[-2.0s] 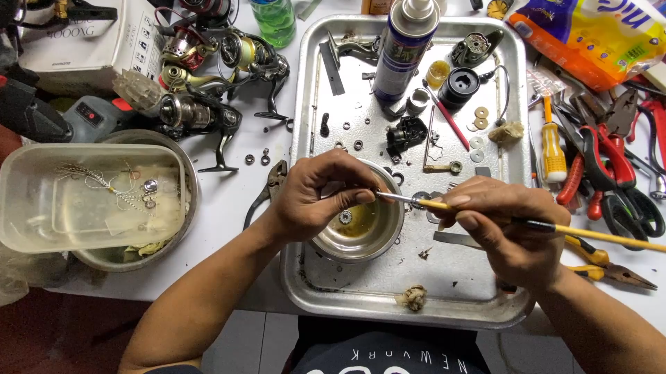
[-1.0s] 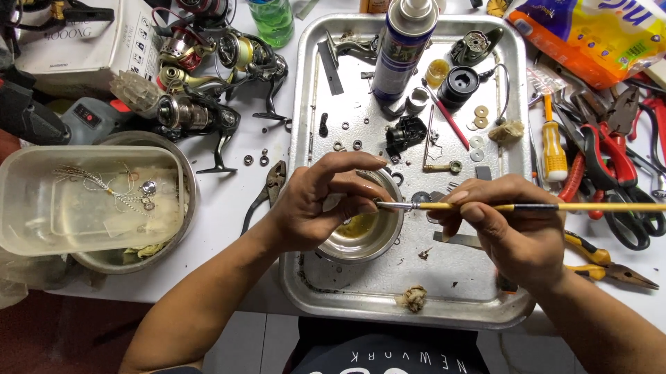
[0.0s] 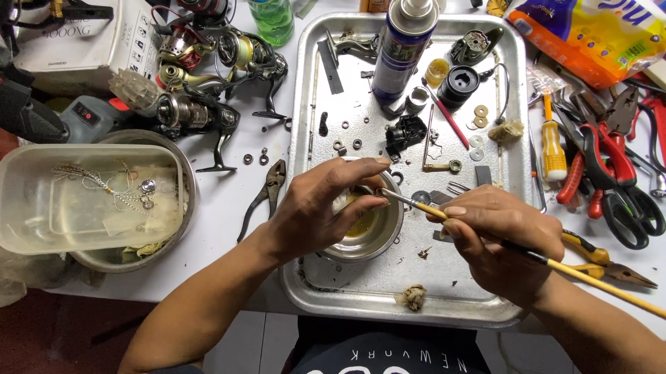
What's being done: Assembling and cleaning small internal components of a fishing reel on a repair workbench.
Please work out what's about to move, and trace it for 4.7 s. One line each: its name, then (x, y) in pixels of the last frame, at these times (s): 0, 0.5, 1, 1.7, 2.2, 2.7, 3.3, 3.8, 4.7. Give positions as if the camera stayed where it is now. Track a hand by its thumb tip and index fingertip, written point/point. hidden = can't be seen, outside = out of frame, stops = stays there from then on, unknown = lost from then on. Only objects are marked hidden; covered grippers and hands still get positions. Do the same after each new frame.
yellow-handled paintbrush: (520, 251) (531, 218) (509, 284) (513, 251) (519, 181) (508, 279) (517, 178) (534, 178) (534, 223)
small metal pinion gear: (378, 190) (375, 204) (373, 199) (370, 192) (379, 223) (372, 200) (375, 204) (379, 208) (380, 202)
white tissue: (343, 199) (334, 203) (318, 181) (338, 198) (338, 212) (347, 205) (321, 193) hidden hidden
left hand: (382, 205)/(379, 166) (376, 216)/(374, 160) (382, 204)/(402, 193) (377, 205)/(375, 157) (378, 228)/(392, 165) (385, 216)/(389, 163) (395, 213)/(433, 226) (391, 223)/(384, 190) (384, 216)/(378, 201)
right hand: (451, 225)/(457, 215) (467, 220)/(454, 209) (430, 239)/(444, 231) (436, 231)/(440, 215) (469, 202)/(446, 198) (422, 244)/(431, 228) (456, 180)/(465, 217) (481, 177)/(480, 199) (473, 215)/(454, 210)

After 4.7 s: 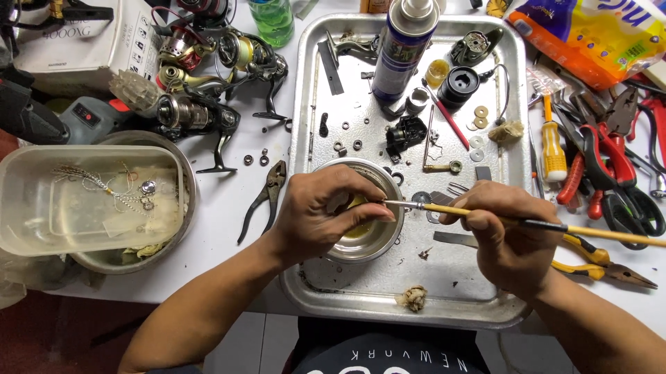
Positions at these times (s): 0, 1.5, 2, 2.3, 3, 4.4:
yellow-handled paintbrush: (536, 223) (546, 252) (539, 259) (535, 272) (536, 257) (636, 122)
left hand: (386, 217)/(380, 201) (375, 197)/(386, 186) (381, 209)/(386, 196) (380, 205)/(387, 195) (379, 208)/(385, 196) (372, 213)/(369, 203)
right hand: (474, 216)/(456, 211) (486, 233)/(478, 221) (465, 232)/(465, 225) (448, 237)/(460, 226) (461, 232)/(460, 239) outside/(596, 119)

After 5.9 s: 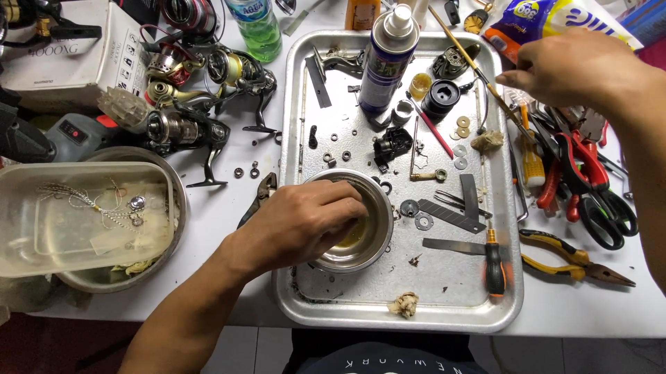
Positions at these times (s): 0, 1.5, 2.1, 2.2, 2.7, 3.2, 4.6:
white tissue: hidden (335, 218) (350, 219) (349, 211) (367, 211) (376, 213) (383, 230)
stained crumpled tissue wad: (487, 141) (388, 226) (398, 227) (397, 213) (392, 199) (394, 195) hidden
left hand: (355, 223)/(362, 214) (376, 239)/(380, 196) (353, 253)/(385, 170) (338, 242)/(379, 171) (375, 215)/(373, 188) (385, 222)/(390, 200) (372, 214)/(383, 202)
right hand: (497, 78)/(527, 79) (388, 241)/(393, 230) (394, 237)/(394, 222) (393, 226)/(390, 214) (393, 218)/(388, 204) (394, 213)/(390, 211) (399, 207)/(394, 199)

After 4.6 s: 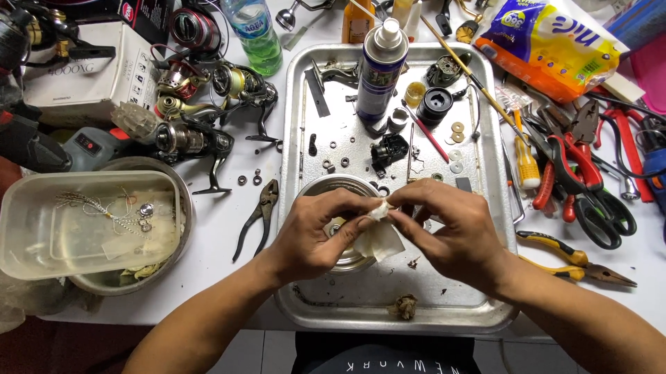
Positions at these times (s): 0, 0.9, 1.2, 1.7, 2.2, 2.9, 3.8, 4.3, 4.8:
small metal pinion gear: hidden (381, 210) (378, 208) (379, 213) (373, 217) (376, 209) (367, 215) (375, 223) (409, 195)
white tissue: (378, 233) (360, 236) (363, 230) (354, 240) (354, 245) (357, 239) (350, 238) (356, 248) (338, 230)
stained crumpled tissue wad: hidden hidden hidden hidden hidden hidden (433, 218) (420, 229) (428, 236)
left hand: (367, 217)/(377, 206) (369, 215)/(370, 196) (377, 223)/(371, 202) (371, 214)/(375, 198) (370, 221)/(370, 202) (370, 218)/(376, 188) (361, 219)/(370, 188) (373, 236)/(377, 196) (352, 205)/(355, 199)
right hand: (392, 210)/(387, 202) (394, 204)/(385, 202) (385, 215)/(381, 207) (388, 218)/(385, 213) (380, 220)/(379, 222) (384, 218)/(380, 213) (399, 223)/(406, 212) (380, 236)/(377, 225) (417, 194)/(402, 196)

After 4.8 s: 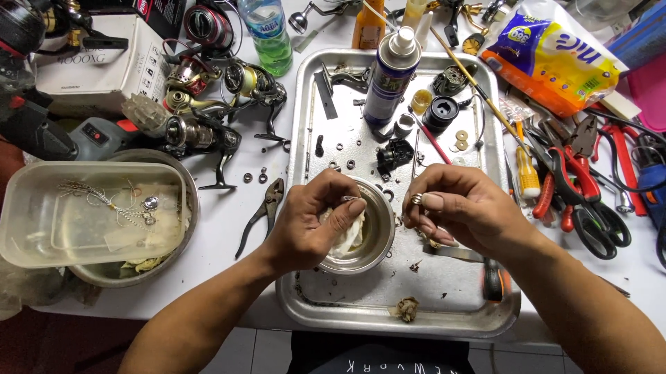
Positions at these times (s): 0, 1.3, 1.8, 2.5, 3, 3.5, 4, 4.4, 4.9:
small metal pinion gear: (417, 198) (366, 222) (371, 210) (373, 207) (375, 206) (377, 214) stops
white tissue: (347, 231) hidden (458, 279) stops
gray sandpaper strip with yellow printed back: (476, 192) (476, 192) (476, 192) (476, 192) (476, 192) (474, 194) (478, 176) (468, 193) (468, 193)
left hand: (362, 206)/(364, 200) (364, 221)/(376, 214) (371, 221)/(369, 201) (380, 238)/(386, 222) (368, 215)/(375, 200) (368, 220)/(376, 208) stops
right hand: (426, 198)/(409, 199) (366, 233)/(362, 213) (484, 280)/(478, 246) (389, 242)/(382, 225) (475, 202)/(493, 193) (459, 205)/(497, 206) (481, 198)/(491, 193) (461, 240)/(464, 228) (458, 259)/(454, 243)

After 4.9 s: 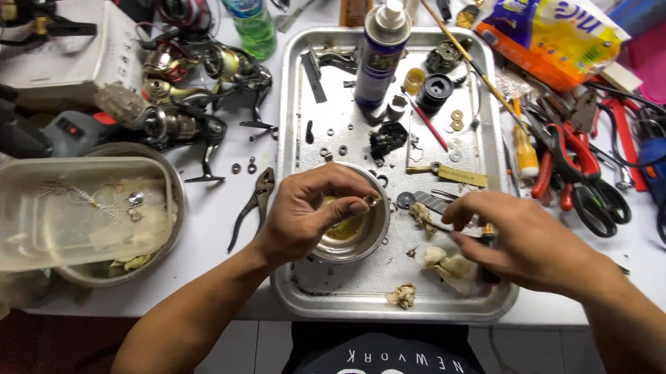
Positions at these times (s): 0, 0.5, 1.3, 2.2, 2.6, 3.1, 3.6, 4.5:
small metal pinion gear: (369, 199) (362, 193) (351, 182) (357, 182) (365, 191) hidden hidden hidden
narrow gray sandpaper strip: (447, 230) (363, 182) (360, 184) (394, 143) (385, 181) (373, 196) (373, 210) (367, 213)
left hand: (361, 207)/(369, 197) (359, 202)/(364, 190) (346, 187)/(355, 173) (350, 190)/(363, 175) (352, 202)/(364, 186) (367, 208)/(370, 195) (371, 213)/(379, 202) (366, 216)/(376, 206)
right hand: (454, 242)/(449, 226) (380, 211)/(372, 181) (391, 207)/(374, 184) (425, 172)/(412, 142) (401, 203)/(389, 160) (379, 205)/(382, 224) (372, 203)/(387, 237) (368, 212)/(382, 238)

